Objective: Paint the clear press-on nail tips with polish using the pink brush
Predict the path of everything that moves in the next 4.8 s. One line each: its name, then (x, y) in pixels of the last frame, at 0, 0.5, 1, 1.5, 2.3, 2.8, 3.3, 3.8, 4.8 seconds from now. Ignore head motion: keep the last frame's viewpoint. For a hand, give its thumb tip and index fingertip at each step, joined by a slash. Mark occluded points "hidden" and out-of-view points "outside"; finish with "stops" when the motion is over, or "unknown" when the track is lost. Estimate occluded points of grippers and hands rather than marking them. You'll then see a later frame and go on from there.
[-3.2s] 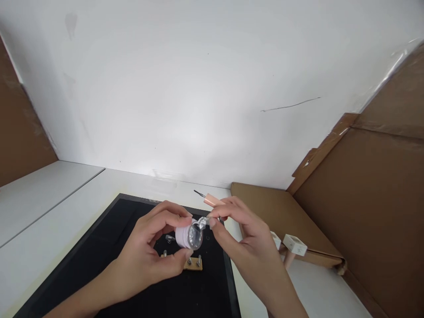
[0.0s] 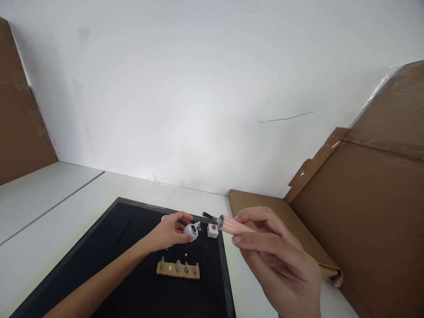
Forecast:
pink-handled polish brush: (237, 229) (238, 220) (236, 220) (236, 218) (233, 222) (235, 243) (223, 243) (229, 241) (221, 246)
clear nail tip on metal holder: hidden hidden hidden (168, 245) (175, 218) (182, 231) (180, 229) (182, 227) (186, 229)
left hand: (192, 237)/(193, 222) (187, 240)/(192, 223) (181, 241)/(189, 223) (163, 252)/(167, 242) (178, 222)/(174, 223) (186, 236)/(184, 236) (182, 228)/(189, 226) (184, 226)/(190, 241) (188, 230)/(193, 242)
right hand: (243, 235)/(230, 244) (241, 230)/(228, 229) (242, 227)/(227, 229) (242, 227)/(227, 226) (235, 227)/(222, 222) (220, 238)/(220, 238) (212, 239)/(207, 235) (217, 229)/(215, 235) (211, 233)/(210, 241)

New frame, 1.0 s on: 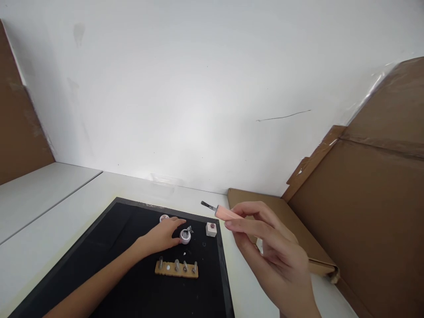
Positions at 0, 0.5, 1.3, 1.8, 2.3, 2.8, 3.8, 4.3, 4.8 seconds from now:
pink-handled polish brush: (233, 218) (233, 217) (230, 220) (232, 242) (220, 242) (226, 239) (218, 245) (220, 244) (218, 250)
clear nail tip on metal holder: hidden (167, 244) (173, 217) (179, 231) (177, 229) (179, 226) (183, 229) (183, 229) (183, 232)
left hand: (180, 240)/(187, 222) (161, 252)/(166, 241) (176, 221)/(172, 222) (183, 235)/(181, 235) (179, 228)/(186, 225) (182, 225)/(187, 240) (185, 230)/(191, 241) (185, 229)/(191, 244) (187, 234)/(192, 251)
right hand: (239, 225)/(224, 228) (239, 226)/(224, 225) (233, 226)/(219, 221) (217, 236)/(216, 237) (209, 238)/(203, 234) (214, 227)/(212, 234) (208, 232)/(207, 240) (209, 230)/(207, 238) (209, 238)/(210, 245)

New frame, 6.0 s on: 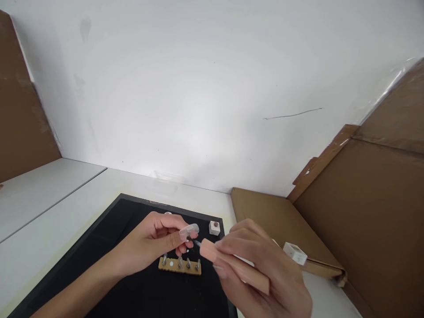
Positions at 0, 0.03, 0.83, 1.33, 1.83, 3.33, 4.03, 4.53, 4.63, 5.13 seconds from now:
pink-handled polish brush: (233, 266) (229, 262) (240, 244) (243, 248) (229, 258) (239, 249) (248, 257) (240, 256) (231, 257) (228, 255)
clear nail tip on metal holder: (190, 231) (190, 231) (189, 235) (191, 237) (193, 239) (197, 249) (197, 245) (195, 239) (197, 237) (194, 232)
left hand: (194, 232)/(197, 249) (194, 233)/(197, 251) (193, 235)/(197, 252) (193, 235)/(196, 254) (191, 235)/(197, 252) (183, 242)/(202, 243) (183, 239)/(200, 239) (180, 235)/(198, 233) (180, 235)/(198, 233) (180, 231)/(198, 228)
right hand: (221, 243)/(219, 252) (218, 242)/(216, 252) (229, 229)/(229, 240) (229, 231)/(228, 241) (220, 240)/(218, 252) (226, 236)/(228, 247) (228, 242)/(232, 254) (225, 237)/(226, 249) (220, 239)/(222, 250) (218, 237)/(218, 249)

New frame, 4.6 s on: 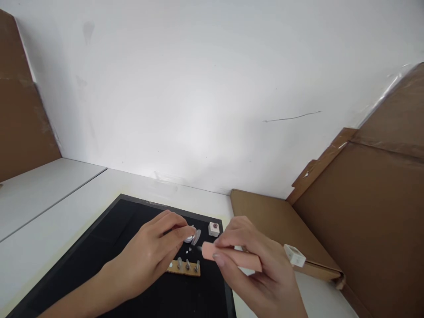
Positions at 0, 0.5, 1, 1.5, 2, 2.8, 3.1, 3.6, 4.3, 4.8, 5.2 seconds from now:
pink-handled polish brush: (230, 257) (227, 255) (228, 254) (236, 256) (229, 250) (229, 242) (229, 240) (237, 236) (227, 245) (229, 240) (226, 233)
left hand: (180, 236)/(198, 234) (180, 231)/(198, 229) (182, 230)/(198, 231) (183, 231)/(198, 237) (186, 234)/(196, 242) (186, 237)/(200, 245) (186, 237)/(201, 244) (184, 235)/(197, 242) (184, 235)/(201, 240) (183, 241)/(200, 243) (182, 242)/(201, 247)
right hand: (219, 240)/(221, 251) (217, 238)/(217, 249) (216, 237)/(217, 248) (221, 239)/(221, 247) (217, 236)/(217, 244) (218, 232)/(220, 240) (217, 229)/(217, 236) (225, 227)/(226, 236) (214, 233)/(217, 241) (217, 229)/(220, 239) (216, 223)/(216, 231)

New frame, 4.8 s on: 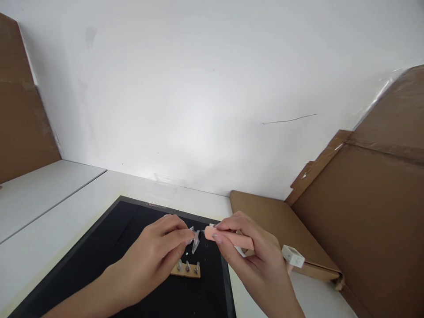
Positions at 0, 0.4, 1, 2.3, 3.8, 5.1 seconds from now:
pink-handled polish brush: (229, 238) (226, 232) (227, 255) (231, 237) (230, 256) (229, 254)
right hand: (217, 228)/(220, 237) (216, 222)/(216, 230) (215, 243)/(217, 253) (220, 228)/(221, 235) (218, 242)/(220, 258) (218, 239)/(220, 255)

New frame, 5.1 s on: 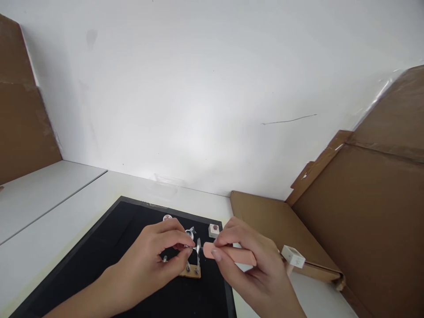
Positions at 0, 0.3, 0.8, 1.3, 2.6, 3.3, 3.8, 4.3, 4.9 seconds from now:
pink-handled polish brush: (229, 254) (227, 252) (227, 248) (226, 247) (237, 264) (241, 255) (234, 253) (237, 268) (241, 255)
right hand: (218, 239)/(219, 256) (215, 239)/(219, 253) (215, 238)/(216, 246) (215, 238)/(217, 244) (220, 250)/(224, 260) (224, 242)/(228, 250) (220, 242)/(222, 249) (219, 253)/(223, 261) (225, 241)/(228, 250)

